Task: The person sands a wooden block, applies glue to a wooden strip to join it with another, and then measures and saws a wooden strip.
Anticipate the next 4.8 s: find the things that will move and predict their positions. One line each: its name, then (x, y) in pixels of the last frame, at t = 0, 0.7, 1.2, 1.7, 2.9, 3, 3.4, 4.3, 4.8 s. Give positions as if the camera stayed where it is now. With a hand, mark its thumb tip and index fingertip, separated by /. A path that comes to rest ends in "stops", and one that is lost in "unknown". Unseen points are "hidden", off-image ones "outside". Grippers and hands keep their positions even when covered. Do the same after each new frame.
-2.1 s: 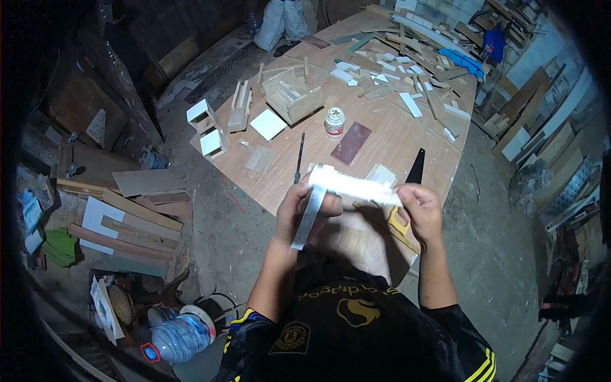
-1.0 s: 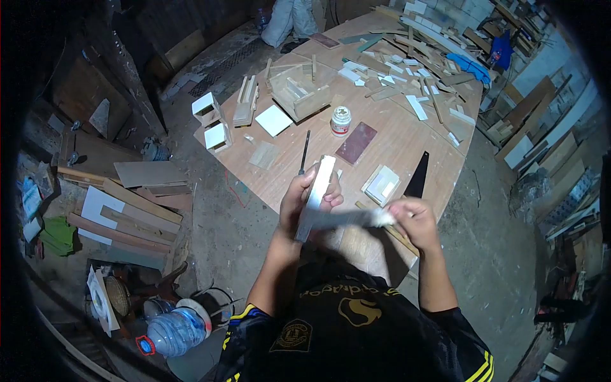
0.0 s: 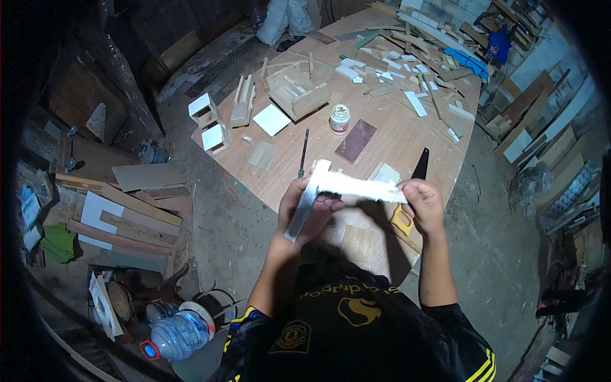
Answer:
short wooden strip: (307, 201) (313, 141) (313, 114) (319, 102) (329, 102) stops
flat glue spreader stick: (361, 188) (348, 128) (335, 114) (355, 103) (355, 107) (363, 102) (341, 106) (341, 112) (364, 104)
left hand: (309, 180)/(327, 180) (315, 126)/(325, 135) (316, 98)/(328, 102) (324, 89)/(338, 93) (334, 88)/(343, 92) (332, 88)/(343, 92) (331, 88)/(340, 88) (331, 91)/(341, 95) (334, 91)/(346, 92)
right hand: (406, 183)/(395, 188) (381, 142)/(375, 142) (363, 128)/(357, 128) (377, 115)/(368, 119) (378, 120)/(366, 122) (384, 117)/(374, 120) (373, 119)/(371, 117) (375, 121)/(372, 122) (389, 116)/(383, 120)

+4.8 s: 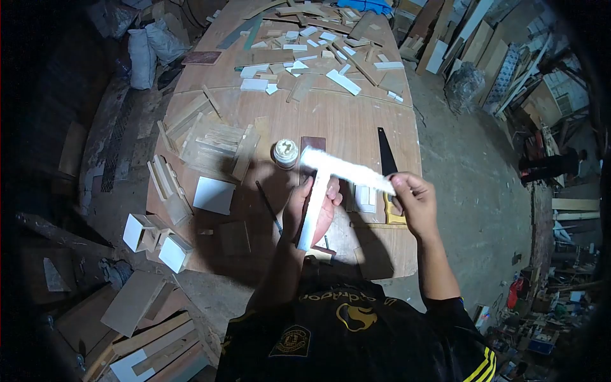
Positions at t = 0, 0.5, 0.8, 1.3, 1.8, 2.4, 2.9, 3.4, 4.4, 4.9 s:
short wooden strip: (315, 205) (310, 204) (299, 197) (288, 186) (263, 182) (272, 213) (338, 240) (365, 267) (365, 281) (381, 246)
flat glue spreader stick: (349, 172) (338, 177) (324, 168) (301, 152) (294, 138) (292, 141) stops
left hand: (310, 178)/(327, 174) (300, 179)/(313, 175) (288, 172)/(303, 172) (278, 166)/(289, 165) (252, 167)/(261, 168) (267, 202)/(269, 203) (340, 231)/(334, 234) (368, 261)/(360, 260) (365, 284)/(358, 282) (378, 257)/(379, 252)
right hand: (393, 181)/(384, 185) (380, 178)/(372, 184) (365, 163)/(359, 170) (333, 147)/(331, 156) (310, 129)/(315, 130) (285, 127)/(294, 117) (409, 226)/(406, 226) (408, 262)/(407, 257) (385, 263)/(383, 250) (390, 255)/(388, 246)

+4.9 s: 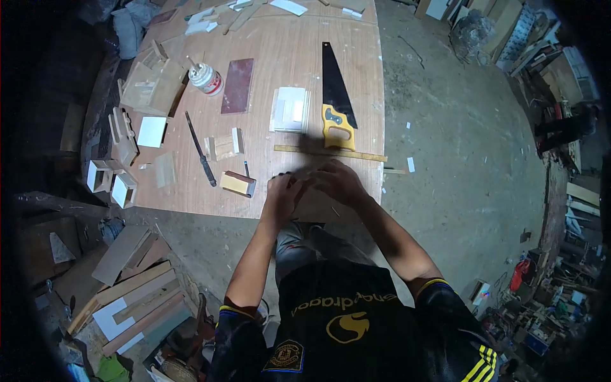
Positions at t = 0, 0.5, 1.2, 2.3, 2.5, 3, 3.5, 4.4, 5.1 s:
short wooden strip: (304, 173) (291, 175) (293, 177) stops
left hand: (300, 188)/(302, 182) (282, 190)/(277, 176) (277, 190)/(274, 179) stops
right hand: (317, 187)/(311, 174) (319, 174)/(315, 165) stops

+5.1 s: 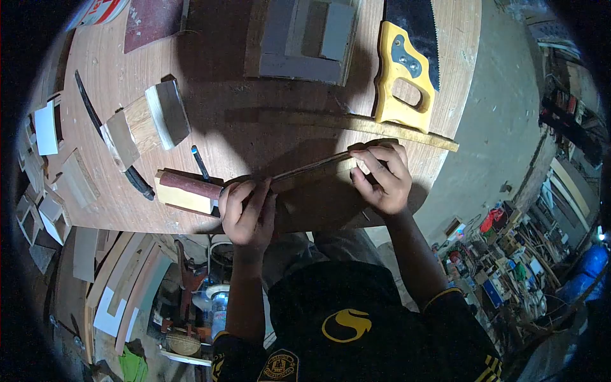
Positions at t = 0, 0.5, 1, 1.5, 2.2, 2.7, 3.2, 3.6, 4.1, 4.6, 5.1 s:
short wooden strip: (309, 169) (309, 171) (310, 181) (334, 268) (348, 288) (343, 277) (354, 274) (363, 272) (324, 283) stops
left hand: (269, 196)/(267, 179) (269, 195)/(266, 179) (269, 193)/(267, 179) (257, 206)/(245, 187) (276, 193)/(248, 177) (258, 199)/(255, 185) (275, 202)/(265, 190) (277, 205)/(267, 196) (258, 217)/(251, 203) (278, 212)/(278, 202) (255, 235)/(255, 218)
right hand: (357, 168)/(357, 152) (356, 168)/(356, 151) (356, 169)/(358, 153) (378, 171)/(382, 150) (368, 204)/(370, 177) (367, 180)/(370, 158) (362, 174)/(365, 166) (363, 168)/(365, 165) (372, 174)/(373, 166) (351, 193)/(347, 176) (363, 204)/(356, 184)

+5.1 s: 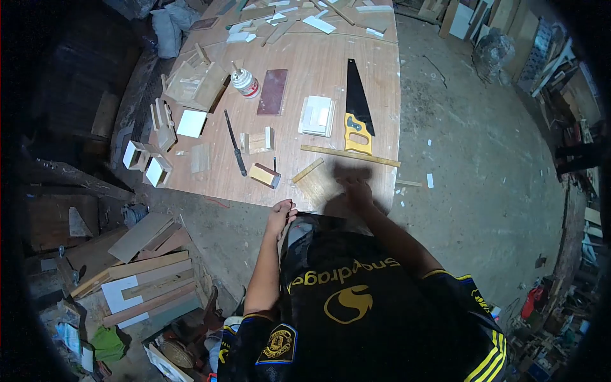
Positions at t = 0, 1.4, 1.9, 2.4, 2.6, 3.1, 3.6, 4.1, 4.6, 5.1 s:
long wooden strip: (350, 155) (354, 190) (343, 220) (343, 218) (343, 218) (341, 220) stops
left hand: (288, 202)/(291, 200) (298, 198)/(301, 195) (301, 192)/(300, 191) stops
right hand: (345, 194)/(340, 181) (362, 215)/(365, 205) (349, 236)/(350, 223) (350, 234)/(351, 223) (348, 234)/(349, 223) (346, 236)/(348, 225) (344, 237)/(345, 226) (344, 238)/(346, 226) (345, 239)/(347, 227) (341, 232)/(344, 218)

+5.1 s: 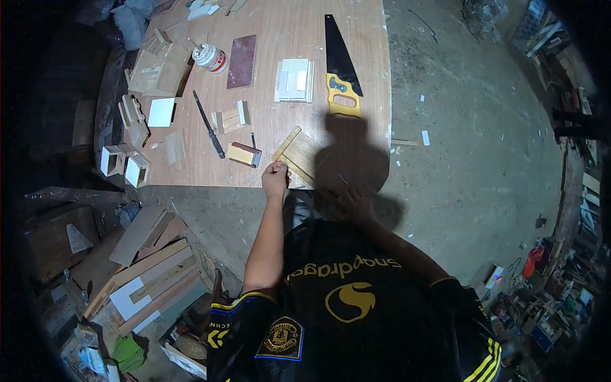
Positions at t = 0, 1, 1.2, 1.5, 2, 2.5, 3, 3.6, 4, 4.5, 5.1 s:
long wooden strip: (332, 197) (323, 190) (321, 192) (321, 192) (320, 192) (328, 200) (369, 223) (401, 231) (397, 225) (390, 212) (420, 171)
left hand: (284, 164)/(283, 164) (284, 164)/(284, 163) (285, 163)/(286, 163) (285, 162)/(284, 164) (285, 162)/(284, 165) (285, 175)/(281, 167) (315, 206)/(328, 186) (322, 205)/(336, 195) (316, 203)/(328, 195) (322, 201)/(327, 187) (368, 167)/(377, 158)
right hand: (335, 207)/(336, 191) (310, 184)/(314, 176) (310, 185)/(313, 175) (310, 183)/(313, 176) (310, 184)/(314, 176) (321, 194)/(321, 184) (336, 214)/(340, 200) (347, 217)/(350, 209) (340, 219)/(345, 209) (340, 215)/(344, 201) (404, 181)/(410, 162)

